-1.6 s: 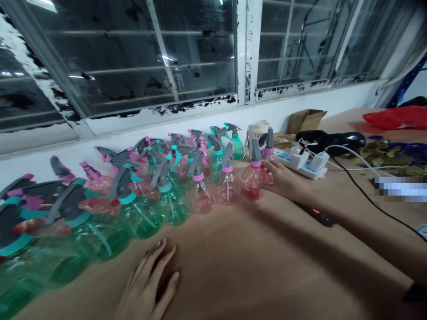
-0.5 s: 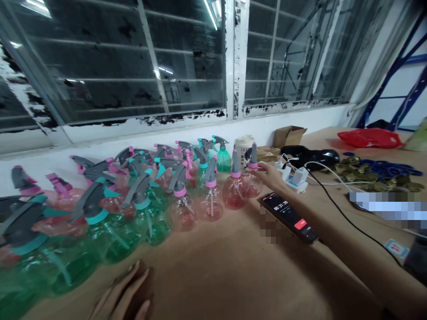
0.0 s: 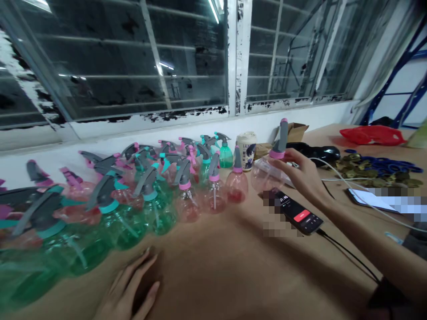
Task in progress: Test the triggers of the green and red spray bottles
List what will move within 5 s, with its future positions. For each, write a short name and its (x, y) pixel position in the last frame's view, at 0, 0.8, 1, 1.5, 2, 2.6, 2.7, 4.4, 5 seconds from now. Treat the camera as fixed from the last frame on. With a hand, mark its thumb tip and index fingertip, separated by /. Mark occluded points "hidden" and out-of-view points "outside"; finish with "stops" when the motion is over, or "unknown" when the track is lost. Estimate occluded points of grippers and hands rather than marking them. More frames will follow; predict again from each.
red spray bottle with pink collar: (272, 167) outside outside outside outside outside outside outside outside
left hand: (152, 285)/(152, 258) outside/(48, 290) outside/(52, 292) outside/(60, 296) (55, 316)/(65, 308) (57, 314)/(88, 270) (60, 312)/(88, 268) (59, 312)/(88, 266) (58, 307)/(80, 291)
right hand: (270, 162)/(269, 159) outside outside (150, 308)/(148, 284) (167, 300)/(159, 275) (170, 306)/(159, 273) (169, 306)/(158, 274) (173, 291)/(161, 274) (173, 290)/(162, 274)

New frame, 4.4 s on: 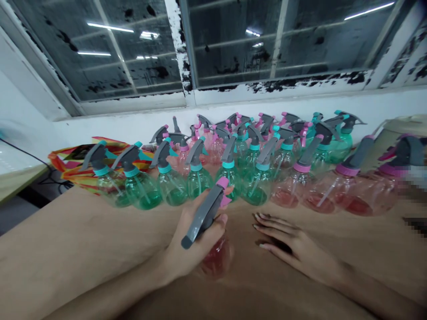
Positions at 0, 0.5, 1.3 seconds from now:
left hand: (224, 215)/(231, 193) (226, 212)/(232, 209) (224, 214)/(228, 195)

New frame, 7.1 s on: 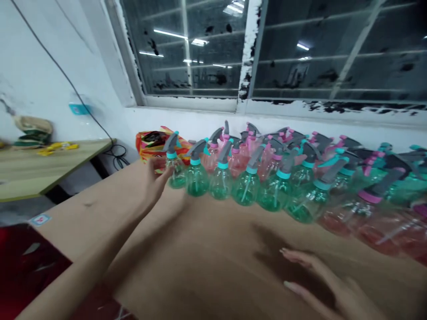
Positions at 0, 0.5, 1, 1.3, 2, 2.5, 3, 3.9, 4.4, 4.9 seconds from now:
green spray bottle with teal collar: (175, 166) (204, 189) (247, 221) (284, 249) (302, 253) (308, 252) (309, 247) (307, 247) (311, 247) (307, 248)
right hand: (297, 286)/(286, 258) (242, 295)/(234, 278) (285, 286)/(279, 270) (328, 289)/(321, 271) (329, 277)/(319, 257) (329, 274)/(319, 250) (331, 274)/(322, 240) stops

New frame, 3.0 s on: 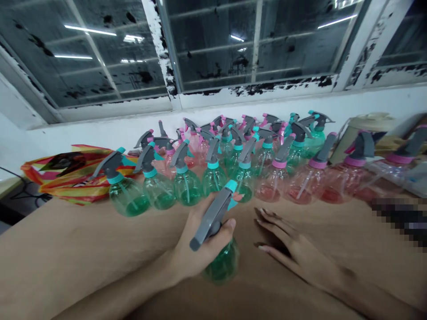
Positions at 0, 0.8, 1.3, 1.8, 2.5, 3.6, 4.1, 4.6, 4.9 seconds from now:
left hand: (234, 220)/(239, 202) (232, 225)/(241, 200) (237, 220)/(237, 210) (229, 224)/(239, 206) (229, 227)/(242, 212) (226, 229)/(242, 209) (222, 230)/(237, 216) (226, 223)/(233, 210) (225, 224)/(229, 218)

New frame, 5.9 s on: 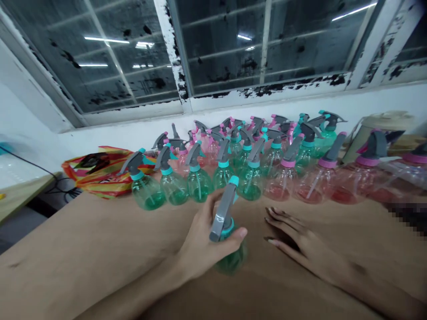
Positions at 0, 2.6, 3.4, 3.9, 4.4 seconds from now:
green spray bottle with teal collar: (228, 236) (115, 188) stops
green spray bottle with teal collar: (145, 187) (140, 193) (229, 235) (240, 230) (240, 228)
left hand: (239, 230)/(233, 201) (145, 183)/(137, 180) (233, 229)/(219, 214) (258, 210)/(249, 185) unknown

